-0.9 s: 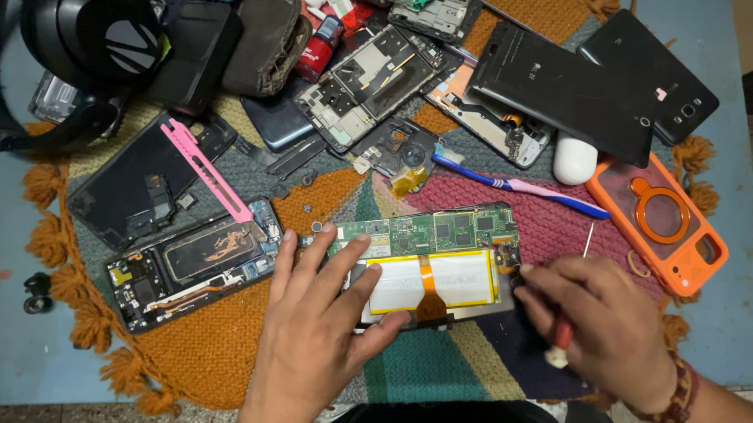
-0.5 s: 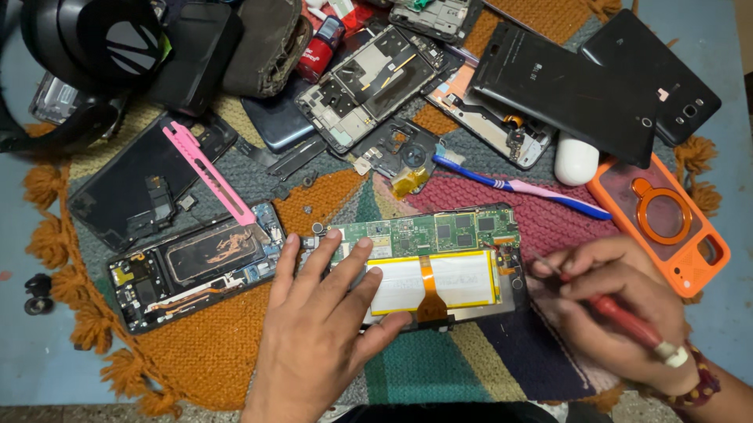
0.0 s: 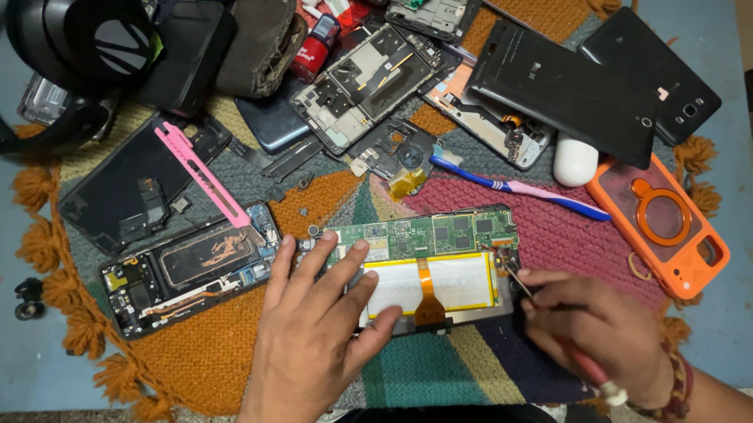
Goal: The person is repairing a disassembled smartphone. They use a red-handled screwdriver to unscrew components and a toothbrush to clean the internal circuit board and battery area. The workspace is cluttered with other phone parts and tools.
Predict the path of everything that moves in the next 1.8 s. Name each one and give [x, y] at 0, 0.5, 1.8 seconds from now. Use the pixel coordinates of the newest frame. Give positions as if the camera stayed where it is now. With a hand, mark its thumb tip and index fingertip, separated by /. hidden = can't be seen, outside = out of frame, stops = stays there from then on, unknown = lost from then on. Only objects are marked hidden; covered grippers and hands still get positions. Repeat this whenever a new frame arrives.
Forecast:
red-handled screwdriver: [576, 352] [545, 329] [571, 255]
green circuit board: [421, 235] [421, 235] [430, 261]
left hand: [393, 316]/[371, 282] [392, 316]/[370, 282] [361, 289]/[338, 245]
right hand: [524, 325]/[532, 317] [528, 329]/[512, 307] [525, 264]/[530, 245]

